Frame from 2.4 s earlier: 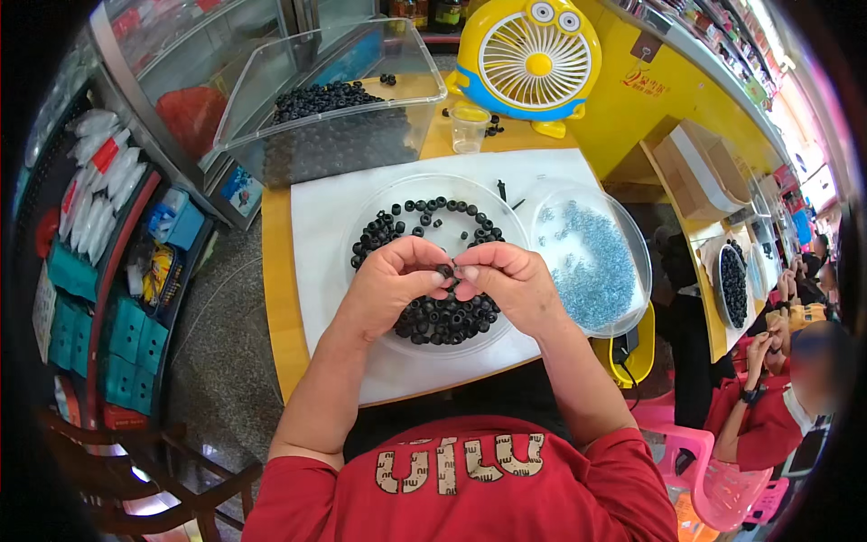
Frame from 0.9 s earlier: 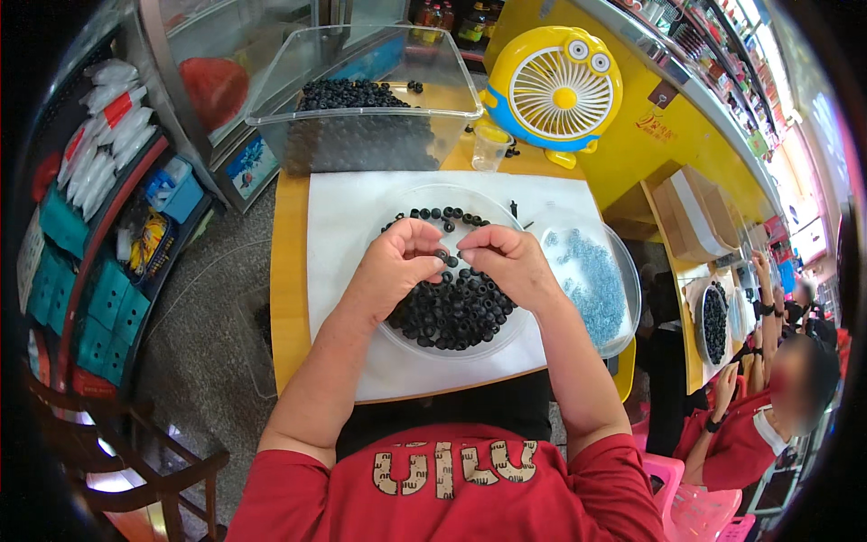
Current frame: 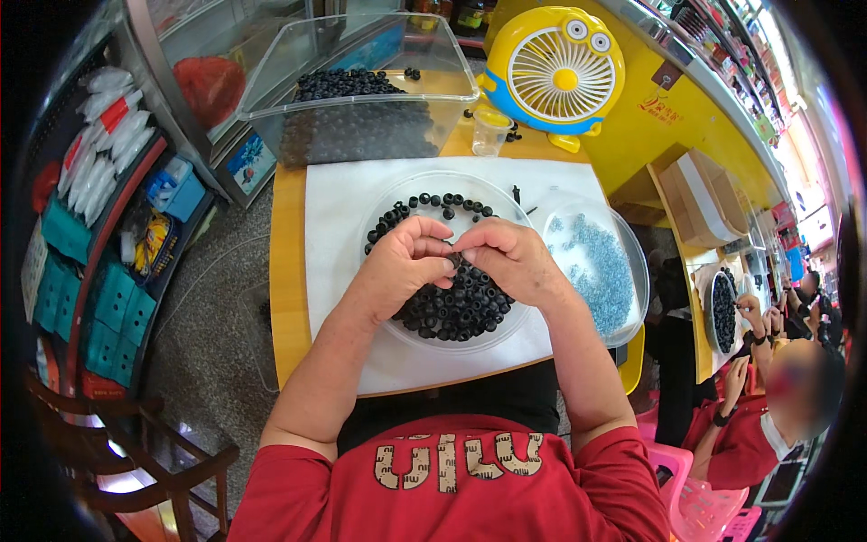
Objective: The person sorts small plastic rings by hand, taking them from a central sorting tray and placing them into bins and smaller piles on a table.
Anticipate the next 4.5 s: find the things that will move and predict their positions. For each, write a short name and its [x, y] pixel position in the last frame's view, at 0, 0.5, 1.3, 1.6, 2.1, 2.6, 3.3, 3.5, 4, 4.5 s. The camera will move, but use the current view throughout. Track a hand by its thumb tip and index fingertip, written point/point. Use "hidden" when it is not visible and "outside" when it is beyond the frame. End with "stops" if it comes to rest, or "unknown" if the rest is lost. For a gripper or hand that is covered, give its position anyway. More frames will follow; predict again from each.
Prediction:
small black plastic ring: [452, 257] [455, 265] [457, 260] [455, 260] [464, 255] [463, 265] [402, 185] hidden hidden hidden
left hand: [455, 260]/[453, 233] [458, 265]/[458, 238] [459, 259]/[455, 233] [456, 253]/[451, 229] [458, 253]/[465, 248] [459, 251]/[465, 253] [400, 193]/[404, 174] [316, 83]/[303, 65] [430, 229]/[437, 224] [470, 220]/[472, 215]
right hand: [473, 247]/[465, 243] [475, 256]/[466, 254] [476, 254]/[470, 243] [473, 255]/[465, 238] [470, 262]/[474, 225] [464, 267]/[466, 237] [532, 268]/[537, 250] [571, 262]/[573, 254] [569, 277]/[569, 271] [560, 280]/[558, 274]

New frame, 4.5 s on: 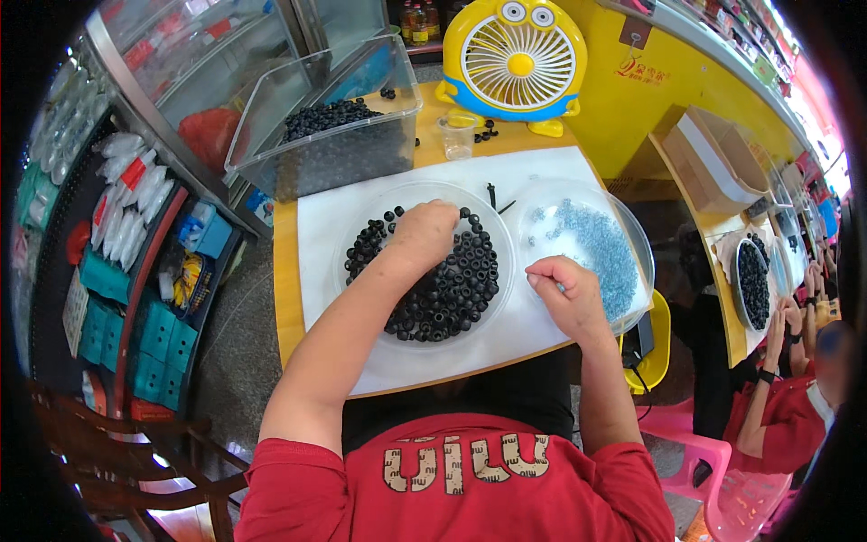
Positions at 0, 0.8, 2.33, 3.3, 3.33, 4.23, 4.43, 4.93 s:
small black plastic ring: hidden [375, 258] [396, 248] [397, 265] [397, 265] [419, 272] [423, 273] [391, 245]
left hand: [450, 226]/[454, 221] [373, 255]/[383, 245] [396, 252]/[398, 235] [394, 263]/[397, 249] [394, 264]/[397, 250] [419, 273]/[421, 251] [423, 274]/[425, 250] [388, 250]/[392, 232]
right hand: [541, 275]/[538, 269] [472, 261]/[462, 245] [565, 257]/[562, 242] [593, 241]/[591, 232] [590, 241]/[587, 232] [462, 267]/[460, 259] [441, 267]/[438, 260] [460, 257]/[454, 242]

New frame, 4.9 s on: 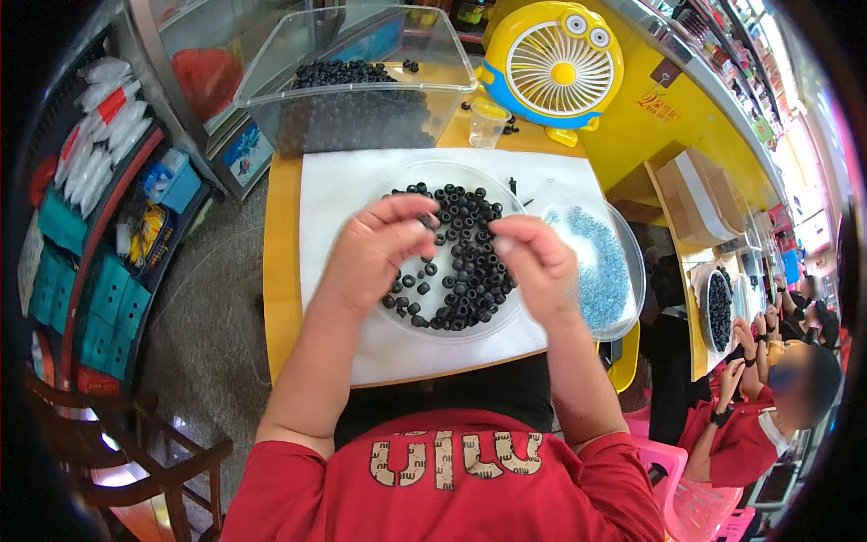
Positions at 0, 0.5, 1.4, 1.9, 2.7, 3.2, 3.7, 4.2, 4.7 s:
small black plastic ring: [427, 221] [393, 200] [453, 256] [455, 259] [459, 261] stops
left hand: [423, 226]/[430, 207] [389, 201]/[392, 185] [457, 257]/[453, 226] [459, 261]/[455, 231] [460, 260]/[456, 230] [453, 254]/[453, 227] [458, 249]/[461, 239] [463, 258]/[468, 258] [460, 255]/[468, 252]
right hand: [499, 245]/[496, 229] [442, 276]/[430, 271] [474, 249]/[462, 237] [472, 257]/[465, 247] [475, 253]/[470, 246] [469, 259]/[464, 248] [472, 263]/[475, 232] [474, 271]/[471, 245] [471, 269]/[473, 244]

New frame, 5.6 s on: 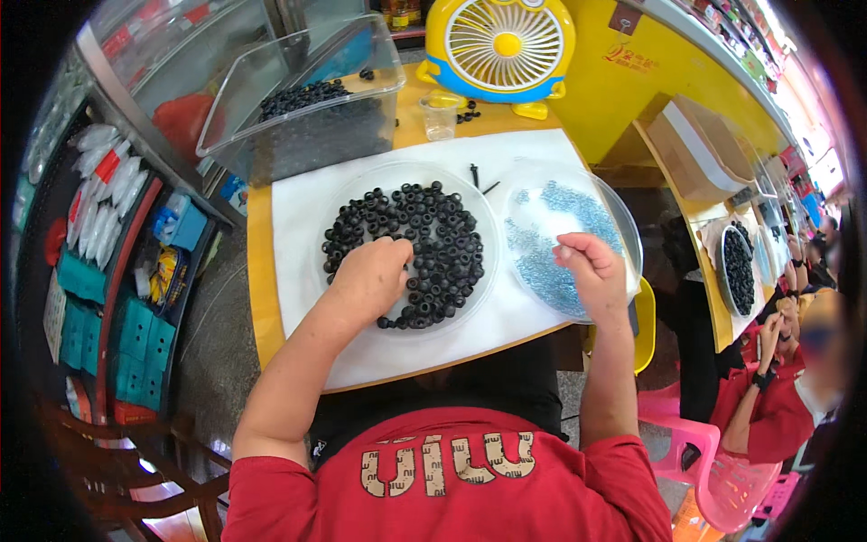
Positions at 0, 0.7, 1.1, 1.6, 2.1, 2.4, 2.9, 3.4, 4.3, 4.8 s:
small black plastic ring: hidden [373, 236] [395, 243] [392, 249] [400, 255] [415, 263] [415, 264] [331, 221] [342, 230] [349, 235]
left hand: [405, 266]/[406, 255] [374, 238]/[378, 220] [392, 245]/[397, 226] [392, 250]/[394, 233] [398, 255]/[402, 238] [414, 264]/[417, 242] [423, 266]/[420, 237] [332, 223]/[331, 209] unknown
right hand: [566, 249]/[562, 238] [542, 226]/[534, 223] [553, 243]/[546, 238] [557, 234]/[553, 226] [545, 233]/[547, 227] [465, 259]/[459, 248] [430, 265]/[421, 253] [449, 295]/[437, 275] [463, 261]/[447, 249] [465, 239]/[456, 226]

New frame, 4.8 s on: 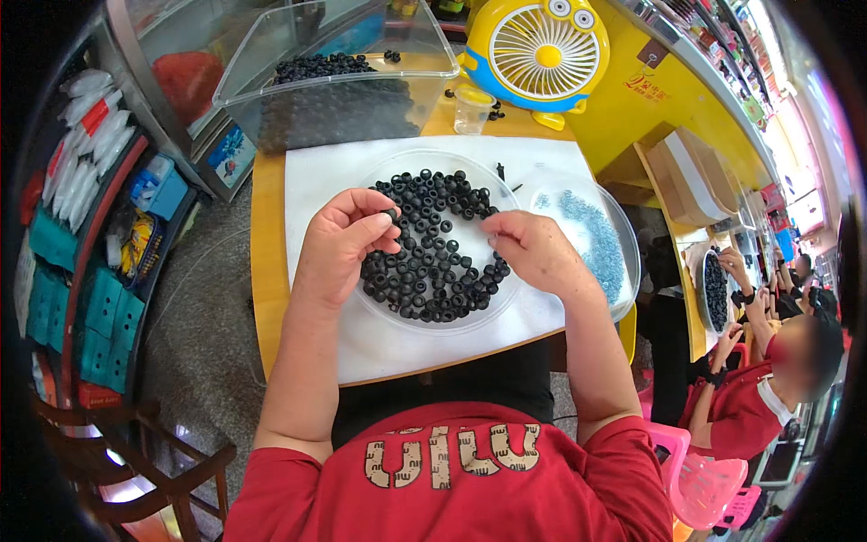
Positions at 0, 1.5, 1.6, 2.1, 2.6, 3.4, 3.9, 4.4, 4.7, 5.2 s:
small black plastic ring: [392, 214] [400, 222] [401, 221] [406, 226] [419, 234] [427, 241] [437, 248] [437, 245] [433, 243] [440, 246]
left hand: [388, 215]/[392, 200] [399, 221]/[402, 209] [400, 219]/[404, 208] [403, 222]/[409, 212] [416, 230]/[421, 221] [425, 239]/[431, 227] [439, 248]/[434, 216] [437, 250]/[429, 219] [433, 244]/[427, 218] [432, 244]/[425, 218]
right hand: [501, 234]/[491, 221] [505, 240]/[482, 224] [523, 224]/[502, 209] [512, 231]/[508, 227] [509, 250]/[507, 249] [477, 235]/[465, 226] [453, 243]/[446, 234] [454, 246]/[445, 235] [447, 255]/[443, 233] [451, 255]/[451, 226]

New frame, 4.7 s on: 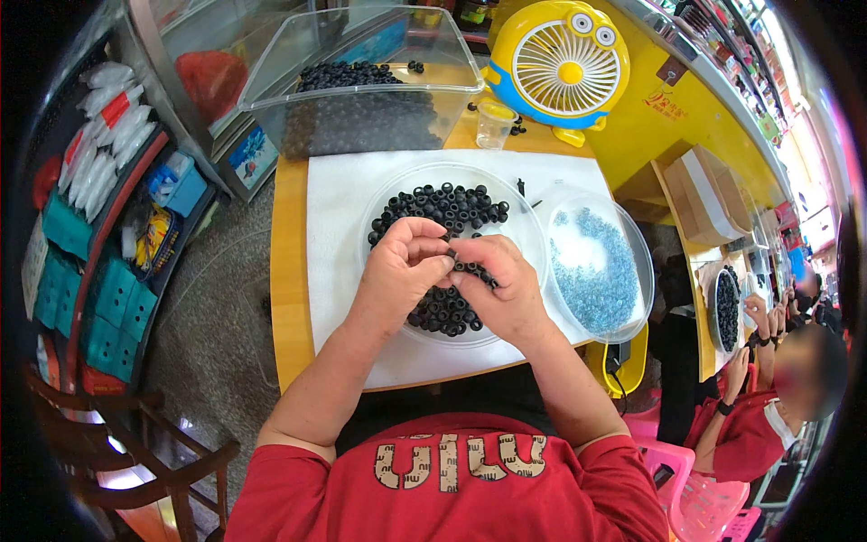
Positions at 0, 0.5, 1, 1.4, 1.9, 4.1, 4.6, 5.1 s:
small black plastic ring: hidden hidden hidden hidden hidden [455, 225] [470, 248] [477, 259]
left hand: [452, 257]/[447, 230] [450, 257]/[445, 230] [457, 260]/[444, 238] [458, 264]/[445, 239] [458, 266]/[449, 239] [459, 229]/[468, 204] [463, 245]/[471, 229] [474, 255]/[478, 243]
right hand: [465, 269]/[462, 247] [469, 268]/[470, 240] [467, 271]/[469, 249] [467, 274]/[473, 251] [468, 281]/[469, 258] [593, 250]/[591, 244] [552, 257]/[545, 246] [499, 260]/[491, 252]

